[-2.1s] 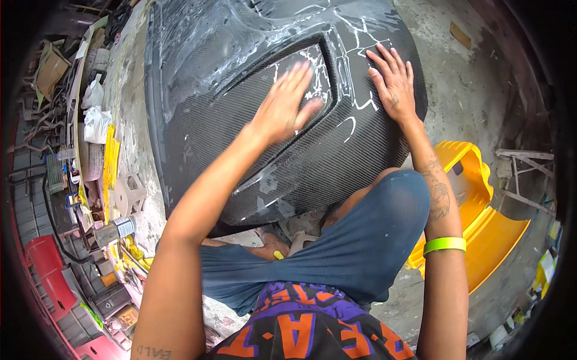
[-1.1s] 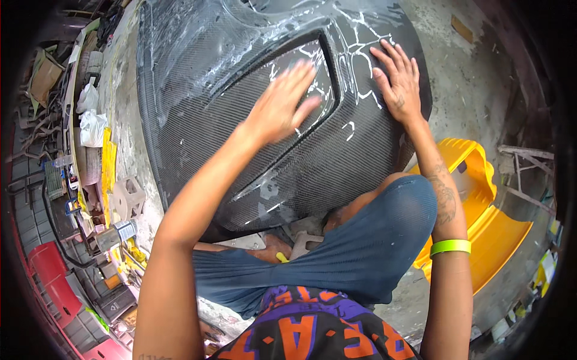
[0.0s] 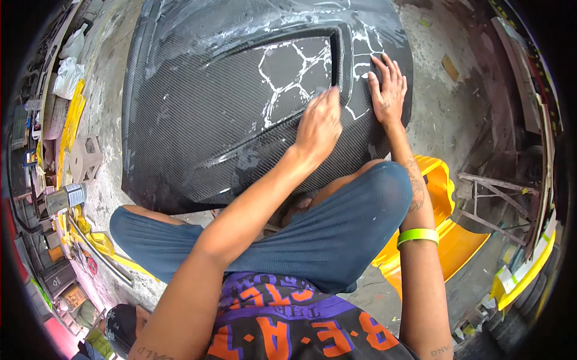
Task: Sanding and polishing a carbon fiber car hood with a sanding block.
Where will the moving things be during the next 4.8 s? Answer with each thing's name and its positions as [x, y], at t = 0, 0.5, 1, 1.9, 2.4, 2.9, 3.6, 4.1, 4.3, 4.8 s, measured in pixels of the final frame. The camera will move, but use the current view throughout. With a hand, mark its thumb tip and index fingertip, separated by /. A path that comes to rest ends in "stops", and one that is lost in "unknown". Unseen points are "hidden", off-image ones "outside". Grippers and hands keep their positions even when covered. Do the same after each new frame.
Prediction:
dark gray sanding block: hidden hidden hidden [283, 38] [289, 15] [321, 23] [316, 33] [322, 29] [319, 29] [320, 24]
left hand: [331, 111]/[334, 90] [354, 79]/[341, 55] [354, 66]/[341, 45] [301, 37]/[292, 28] [301, 18]/[290, 15] [322, 25]/[311, 19] [310, 32]/[317, 25] [311, 30]/[317, 26] [311, 30]/[314, 26] [314, 25]/[313, 22]

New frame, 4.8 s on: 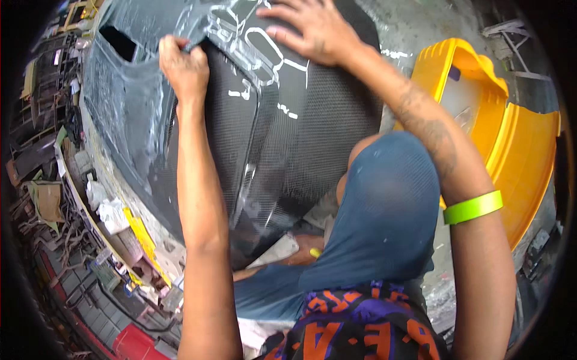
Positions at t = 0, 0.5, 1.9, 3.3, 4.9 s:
dark gray sanding block: [192, 43] [188, 48] [191, 48] [138, 102] [221, 194]
left hand: [190, 51]/[185, 51] [194, 44]/[182, 50] [201, 42]/[184, 53] [146, 86]/[142, 105] [212, 186]/[214, 185]
right hand: [272, 33]/[265, 10] [272, 32]/[263, 9] [269, 32]/[264, 10] [267, 33]/[260, 13] [263, 171]/[236, 152]

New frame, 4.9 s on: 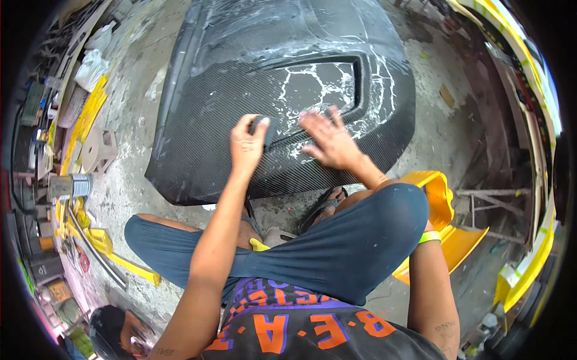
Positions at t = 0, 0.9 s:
dark gray sanding block: [261, 130] [144, 169]
left hand: [266, 119]/[263, 120] [140, 159]/[138, 155]
right hand: [304, 144]/[301, 120] [218, 87]/[226, 56]

